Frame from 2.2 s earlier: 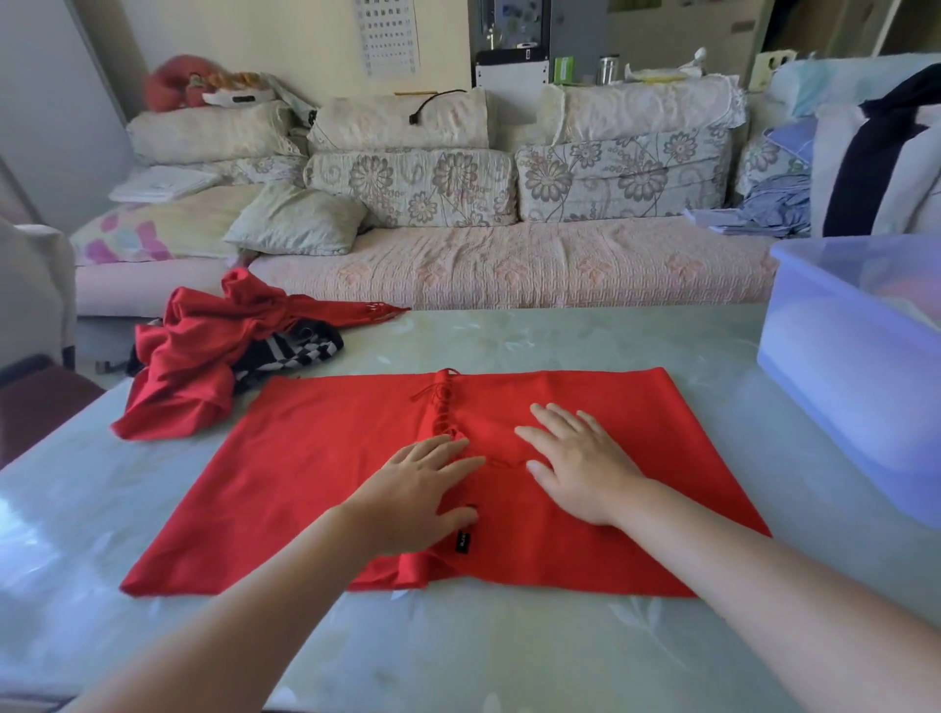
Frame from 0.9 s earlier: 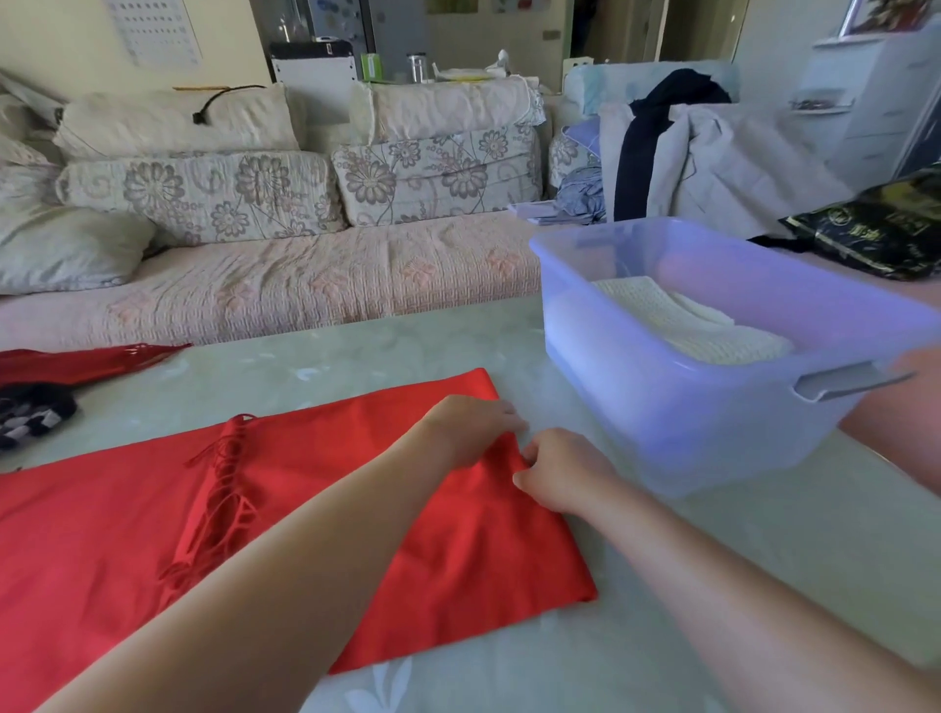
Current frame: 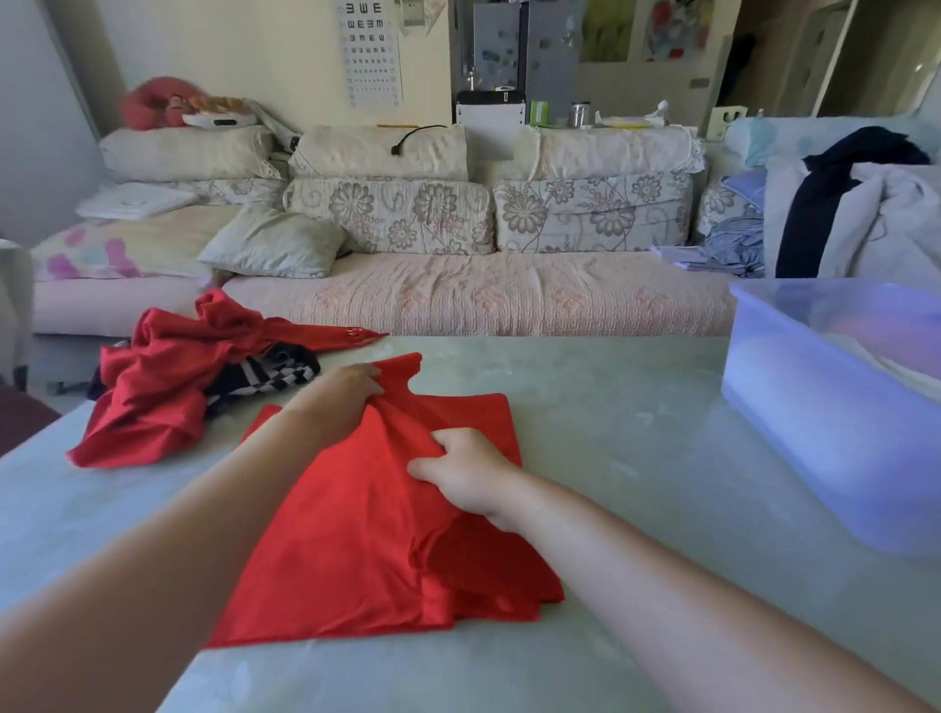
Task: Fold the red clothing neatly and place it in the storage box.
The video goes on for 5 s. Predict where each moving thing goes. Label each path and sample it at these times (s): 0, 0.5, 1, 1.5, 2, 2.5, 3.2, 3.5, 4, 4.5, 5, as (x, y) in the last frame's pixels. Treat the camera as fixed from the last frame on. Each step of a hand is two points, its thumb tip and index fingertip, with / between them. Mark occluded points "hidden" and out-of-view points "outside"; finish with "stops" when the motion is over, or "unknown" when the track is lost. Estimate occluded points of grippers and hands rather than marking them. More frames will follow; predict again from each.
red scarf with black label: (385, 515) (372, 508) (489, 518) (520, 518) (519, 520) (526, 532) (521, 536) (519, 531) (510, 535) stops
left hand: (360, 393)/(387, 385) (304, 506)/(336, 471) (442, 534)/(463, 529) (457, 529)/(474, 495) (399, 473)/(420, 477) (385, 602)/(392, 614) (407, 649)/(402, 633) (431, 455)/(435, 465) (428, 400)/(410, 417) (398, 405)/(391, 407) (487, 437)/(481, 405)
right hand: (405, 469)/(414, 474) (344, 561)/(354, 503) (556, 478)/(537, 471) (603, 509)/(561, 464) (632, 474)/(604, 454) (672, 647)/(628, 618) (628, 657)/(635, 646) (584, 456)/(575, 467) (567, 418)/(567, 420) (600, 412)/(594, 417) (535, 435)/(538, 407)

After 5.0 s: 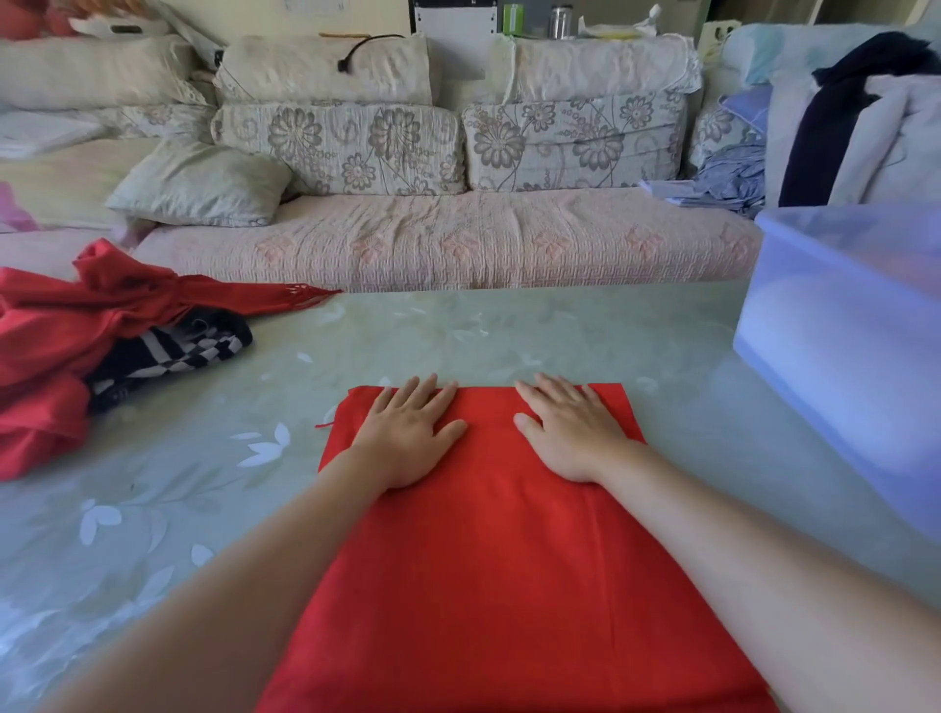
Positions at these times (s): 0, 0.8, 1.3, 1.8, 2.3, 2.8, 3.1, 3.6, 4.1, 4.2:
red scarf with black label: (493, 537) (492, 547) (483, 561) (482, 558) (503, 586) (489, 491) (500, 500) (477, 497) (506, 537) (499, 582)
left hand: (460, 419)/(451, 378) (435, 595)/(428, 489) outside/(484, 603) outside/(407, 668) (304, 619)/(305, 625) (360, 417)/(364, 411) (449, 454)/(468, 440) (413, 458)/(396, 411) (467, 520)/(452, 461) (447, 528)/(469, 465)
right hand: (519, 413)/(522, 377) (541, 491)/(531, 441) (526, 659)/(492, 564) (623, 707)/(556, 632) (689, 627)/(715, 638) (619, 427)/(621, 437) (610, 436)/(590, 410) (547, 470)/(537, 423) (559, 529)/(587, 510) (534, 560)/(581, 534)

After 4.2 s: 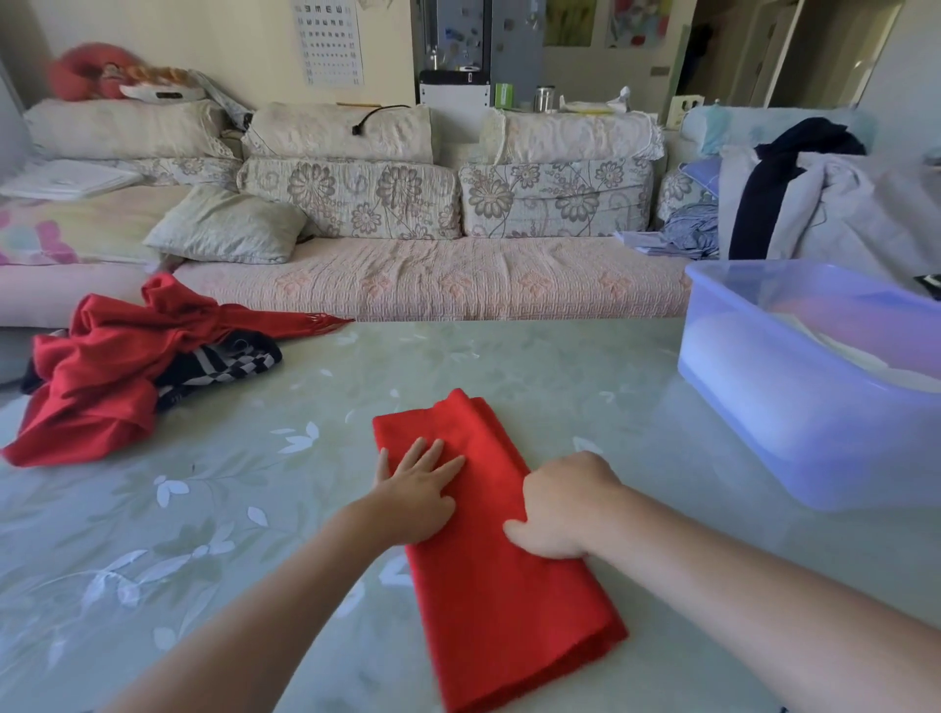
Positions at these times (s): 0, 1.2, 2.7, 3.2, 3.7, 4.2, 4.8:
red scarf with black label: (485, 537) (495, 544) (453, 457) (470, 457) (471, 451) (471, 454) (479, 458)
left hand: (446, 495)/(463, 450) (511, 544)/(491, 476) (444, 592)/(456, 501) (418, 470)/(410, 459) (477, 529)/(467, 467) (435, 504)/(425, 498) (460, 484)/(478, 474)
right hand: (511, 509)/(546, 497) (490, 500)/(484, 459) (499, 499)/(517, 503) (509, 452)/(534, 480) (509, 478)/(489, 474) (511, 487)/(511, 476) (518, 458)/(491, 444)

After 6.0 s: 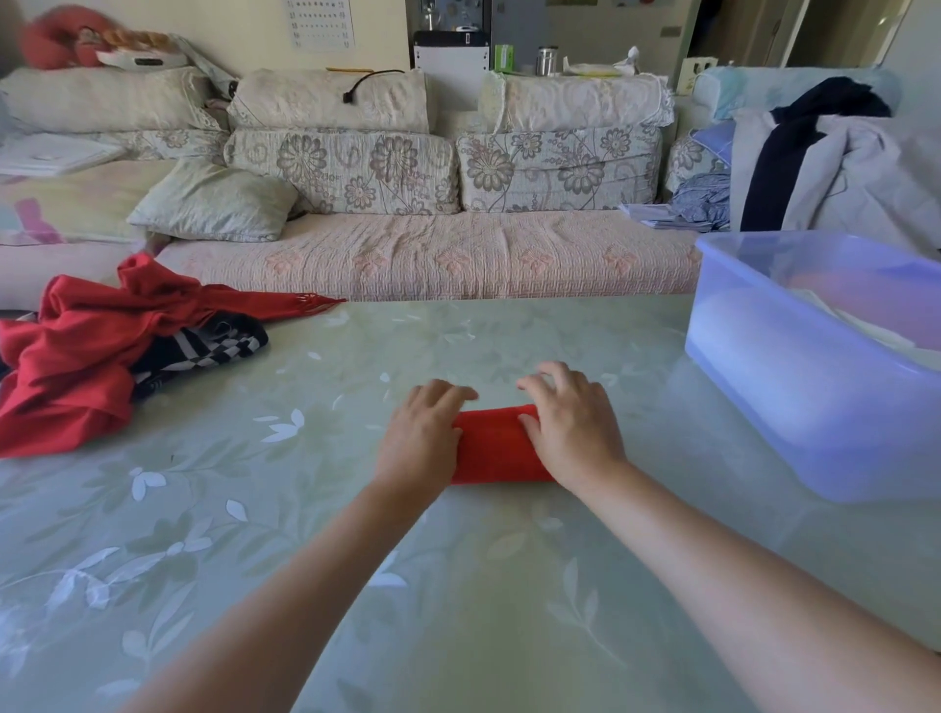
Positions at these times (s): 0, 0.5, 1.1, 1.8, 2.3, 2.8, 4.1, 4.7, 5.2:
red scarf with black label: (493, 445) (490, 445) (633, 467) (641, 479) (631, 497) (638, 479) (821, 461) (812, 468) (843, 456)
left hand: (457, 429)/(471, 398) (486, 453)/(470, 411) (678, 466)/(666, 422) (676, 493)/(697, 448) (675, 463)/(700, 465) (678, 487)/(709, 450) (891, 405)/(893, 399) (867, 369)/(879, 347) (881, 344)/(888, 333)
right hand: (528, 415)/(528, 391) (529, 463)/(506, 405) (740, 503)/(719, 449) (762, 511)/(740, 482) (745, 485)/(707, 470) (762, 497)/(724, 458) outside outside/(860, 410) outside/(917, 308)

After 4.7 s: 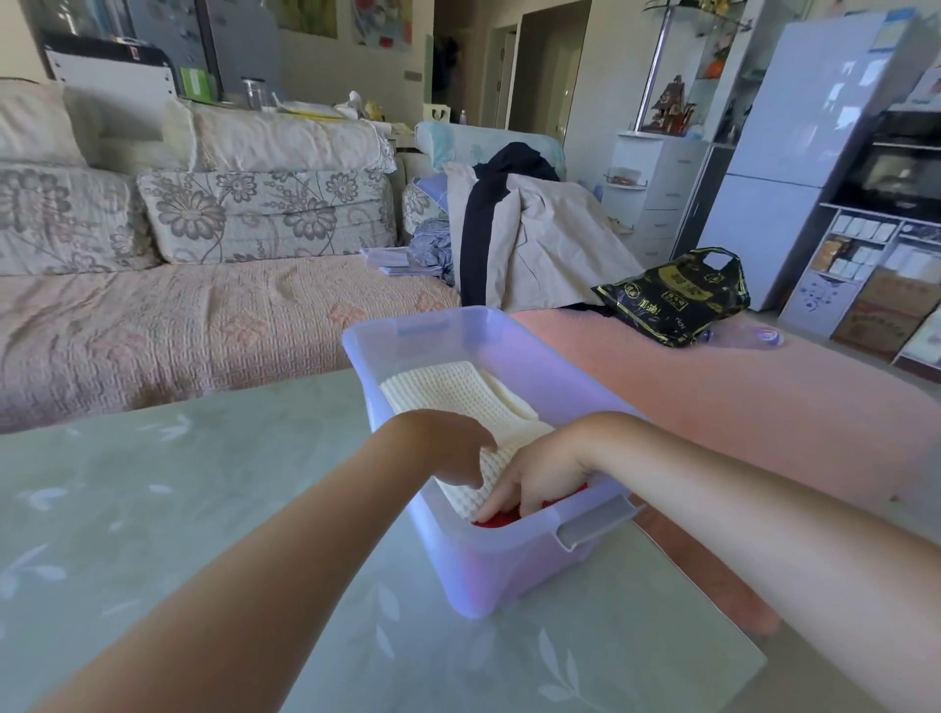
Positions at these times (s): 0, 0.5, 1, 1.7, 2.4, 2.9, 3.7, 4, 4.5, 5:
red scarf with black label: (518, 515) (539, 500) stops
left hand: (480, 475)/(498, 439) (487, 448)/(500, 427) (483, 409)/(490, 398) outside unknown
right hand: (529, 515)/(475, 525) (536, 401)/(505, 411) (507, 404)/(501, 413) outside outside outside outside outside outside (109, 700)/(125, 700)

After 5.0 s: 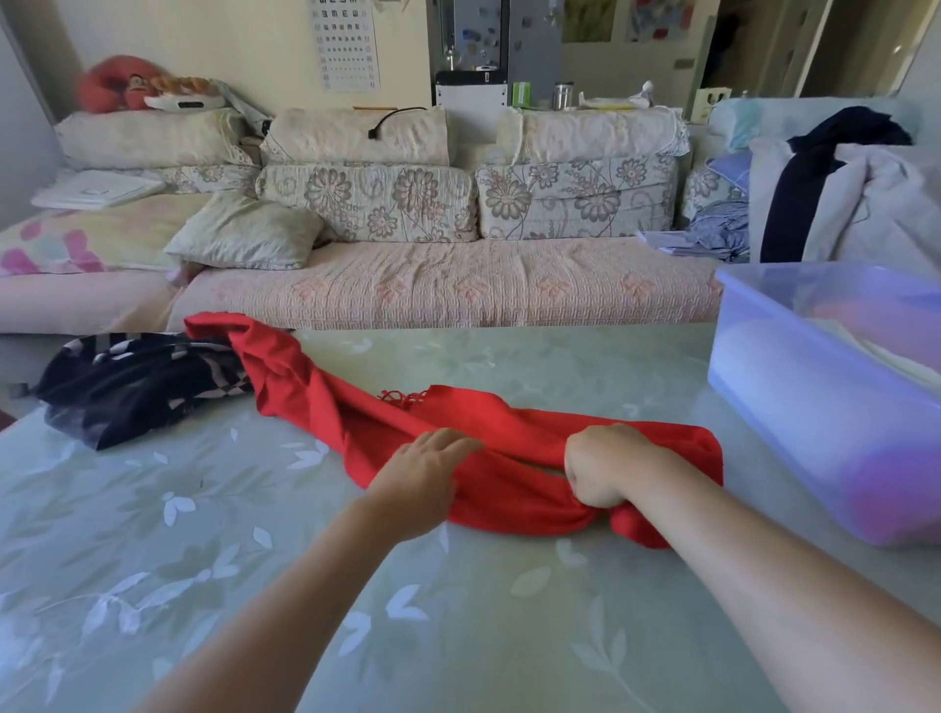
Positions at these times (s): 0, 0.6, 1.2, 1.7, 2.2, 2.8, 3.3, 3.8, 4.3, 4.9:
red fringed scarf: (485, 473) (543, 527) (554, 530) (584, 523) (558, 524) (491, 566) (501, 527) (490, 511) (471, 500) (502, 500)
left hand: (453, 483)/(480, 442) (483, 489)/(508, 481) (456, 489)/(478, 456) (452, 504)/(467, 508) (376, 447)/(396, 445) (287, 507)/(282, 522) (336, 467)/(347, 462) (346, 479)/(350, 439) (268, 470)/(280, 453) (394, 536)/(438, 524)
right hand: (581, 475)/(580, 483) (591, 439)/(580, 425) (563, 483)/(541, 479) (512, 483)/(495, 466) (498, 475)/(498, 476) (457, 530)/(465, 551) (521, 460)/(527, 455) (505, 454)/(490, 422) (462, 593)/(420, 525) (620, 538)/(586, 533)

